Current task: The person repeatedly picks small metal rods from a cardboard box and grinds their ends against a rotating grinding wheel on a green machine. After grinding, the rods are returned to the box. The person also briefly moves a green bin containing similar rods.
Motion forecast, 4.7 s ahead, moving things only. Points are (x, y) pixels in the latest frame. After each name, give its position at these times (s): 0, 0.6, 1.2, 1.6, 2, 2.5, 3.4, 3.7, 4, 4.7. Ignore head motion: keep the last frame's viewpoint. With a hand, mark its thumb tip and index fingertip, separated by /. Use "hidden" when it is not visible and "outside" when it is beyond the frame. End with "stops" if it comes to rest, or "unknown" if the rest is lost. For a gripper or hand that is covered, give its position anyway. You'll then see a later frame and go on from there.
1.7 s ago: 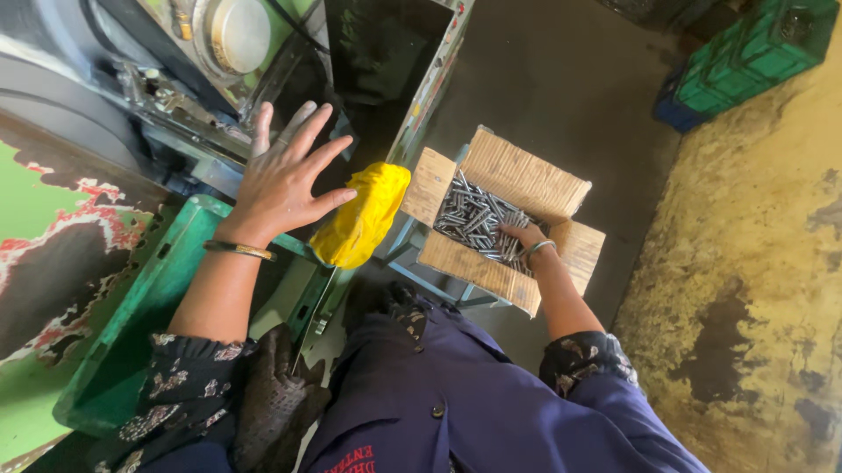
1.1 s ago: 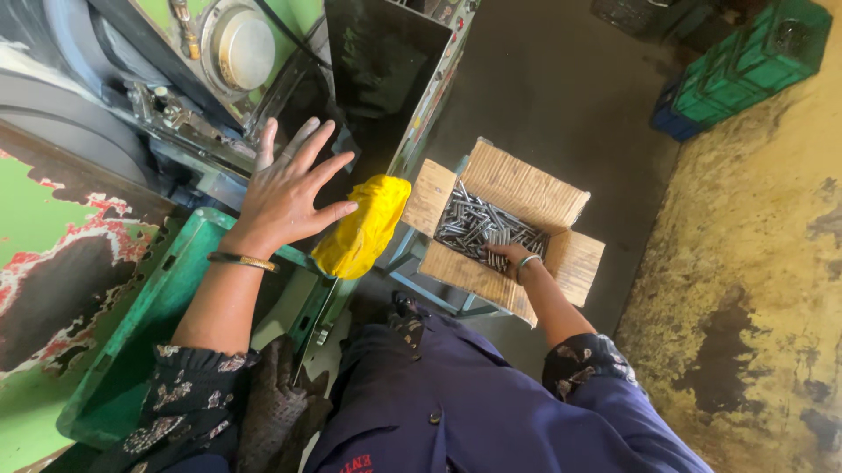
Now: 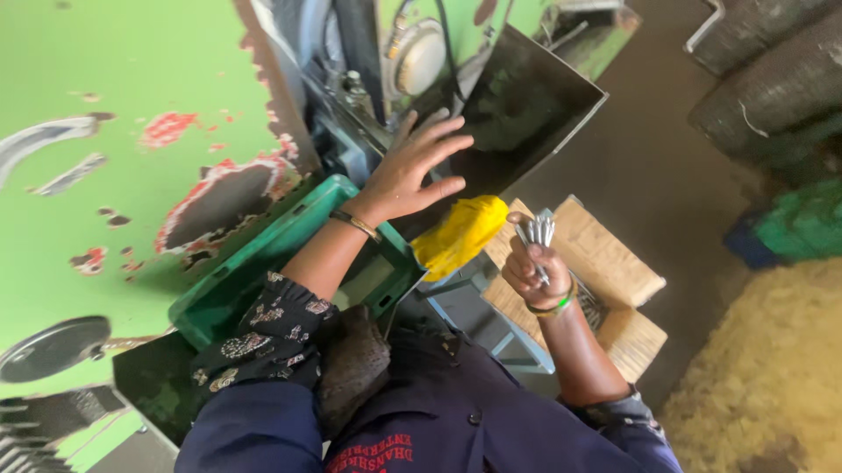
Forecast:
bunch of small metal rods: (538, 239) (442, 187) (448, 189) (451, 190) (443, 189) (440, 197) (448, 191) (433, 196) (435, 196) (451, 193)
left hand: (460, 185)/(467, 142) (384, 132)/(339, 82) (388, 147)/(342, 95) (377, 143)/(342, 95) (373, 142)/(339, 97) (391, 163)/(340, 100) (380, 152)/(340, 102) (380, 149)/(338, 99) (400, 182)/(334, 100) (400, 180)/(336, 97)
right hand: (533, 246)/(513, 221) (430, 176)/(425, 182) (445, 173)/(440, 172) (449, 171)/(440, 167) (446, 188)/(434, 200) (440, 178)/(432, 185) (448, 182)/(436, 172) (430, 199)/(418, 170) (431, 185)/(418, 170) (452, 175)/(447, 159)

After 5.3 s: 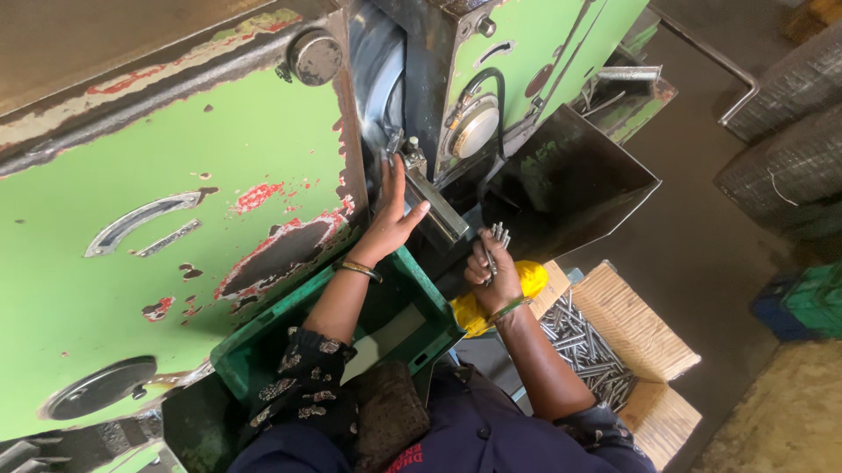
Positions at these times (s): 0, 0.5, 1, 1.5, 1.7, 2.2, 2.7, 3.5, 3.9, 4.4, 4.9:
bunch of small metal rods: (495, 247) (482, 250) (488, 249) (495, 246) (493, 245) (486, 245) (477, 248) (491, 251) (490, 243) (478, 250) (492, 248)
left hand: (428, 204)/(395, 155) (443, 227)/(393, 154) (417, 189)/(394, 153) (439, 221)/(394, 154) (433, 213)/(393, 157) (431, 204)/(393, 153) (436, 215)/(393, 154) (438, 218)/(394, 155) (427, 204)/(394, 156) (445, 236)/(392, 155) (416, 192)/(394, 155)
right hand: (490, 235)/(484, 237) (475, 244)/(470, 249) (489, 233)/(484, 223) (506, 231)/(490, 224) (502, 232)/(490, 221) (490, 251)/(476, 235) (483, 236)/(472, 233) (496, 235)/(484, 224) (496, 239)/(484, 222) (476, 248)/(465, 220) (490, 235)/(494, 220)

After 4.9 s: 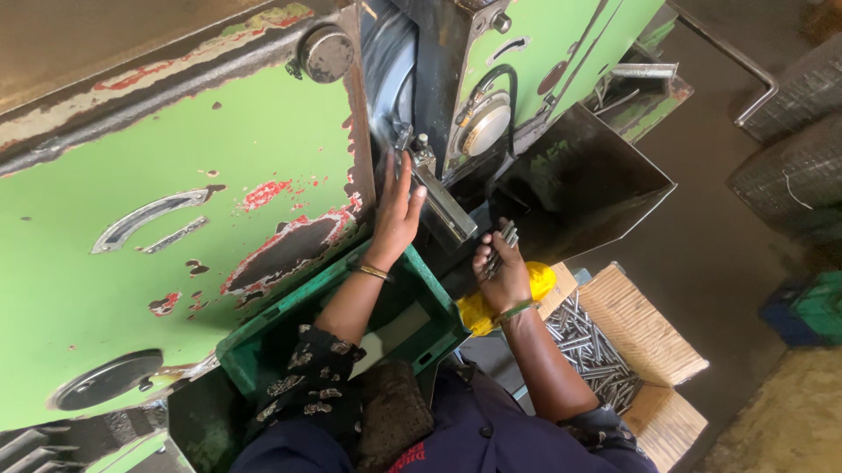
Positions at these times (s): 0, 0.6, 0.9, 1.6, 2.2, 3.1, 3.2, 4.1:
left hand: (424, 188)/(402, 151) (442, 211)/(403, 152) (435, 201)/(403, 152) (452, 234)/(400, 150) (444, 210)/(402, 151) (431, 197)/(404, 152) (432, 195)/(404, 149) (452, 230)/(401, 152)
right hand: (498, 234)/(502, 218) (512, 232)/(498, 223) (504, 240)/(495, 219) (487, 246)/(473, 219) (497, 236)/(488, 214) (495, 237)/(482, 237) (491, 238)/(483, 242) (495, 238)/(496, 224)

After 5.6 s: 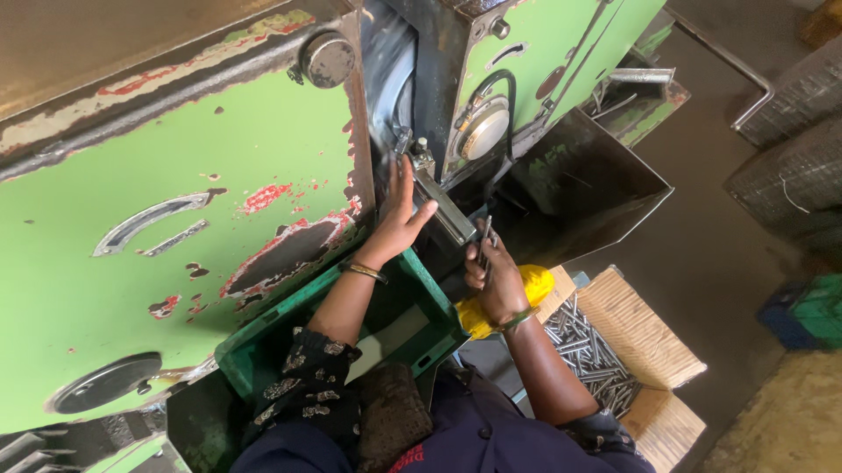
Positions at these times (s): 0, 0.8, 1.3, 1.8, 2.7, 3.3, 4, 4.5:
bunch of small metal rods: (484, 247) (493, 254) (483, 245) (481, 254) (490, 254) (473, 248) (487, 261) (489, 266)
left hand: (436, 204)/(403, 156) (439, 210)/(402, 154) (431, 196)/(402, 151) (446, 221)/(402, 154) (439, 209)/(403, 155) (437, 207)/(403, 152) (429, 195)/(400, 156) (441, 221)/(401, 160)
right hand: (487, 240)/(479, 221) (505, 237)/(492, 230) (495, 248)/(480, 220) (491, 241)/(471, 222) (501, 236)/(493, 220) (490, 242)/(485, 248) (497, 239)/(483, 234) (508, 244)/(494, 240)

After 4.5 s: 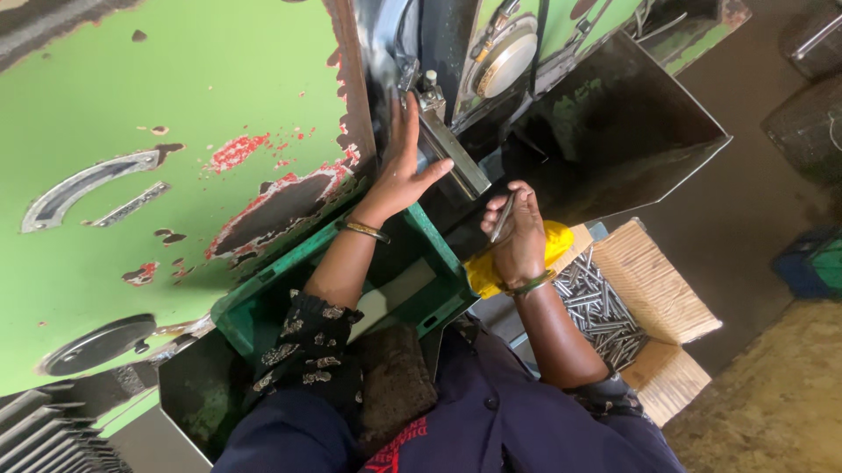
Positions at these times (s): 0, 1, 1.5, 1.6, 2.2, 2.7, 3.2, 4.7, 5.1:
left hand: (452, 165)/(407, 93) (446, 154)/(408, 93) (459, 180)/(404, 84) (456, 168)/(405, 82) (440, 144)/(404, 86) (431, 141)/(407, 86) (416, 121)/(403, 88) (387, 101)/(388, 85) (448, 114)/(447, 101)
right hand: (525, 191)/(510, 187) (504, 195)/(491, 197) (503, 189)/(487, 192) (503, 188)/(488, 190) (501, 189)/(486, 193) (499, 187)/(484, 193) (495, 191)/(481, 193) (488, 199)/(479, 194) (590, 264)/(583, 259)

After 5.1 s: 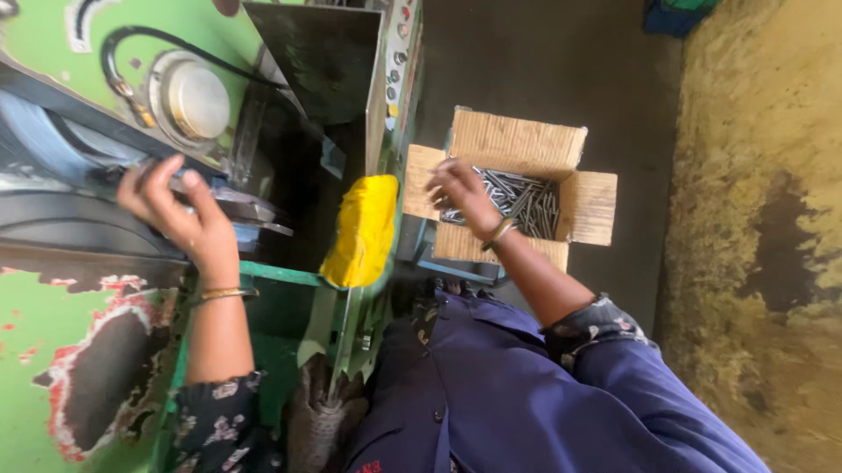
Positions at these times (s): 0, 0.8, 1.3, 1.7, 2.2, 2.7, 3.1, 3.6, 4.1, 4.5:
left hand: (186, 170)/(176, 162) (451, 223)/(460, 201) (450, 240)/(461, 222) (450, 240)/(462, 222) (453, 238)/(463, 222) (458, 234)/(467, 221) stops
right hand: (438, 172)/(433, 171) (469, 234)/(488, 169) (473, 238)/(487, 172) (479, 242)/(487, 179) (484, 233)/(482, 180) (484, 231)/(490, 187) (488, 232)/(494, 196) (490, 224)/(502, 192) (505, 202)/(497, 188) (485, 205)/(480, 204)

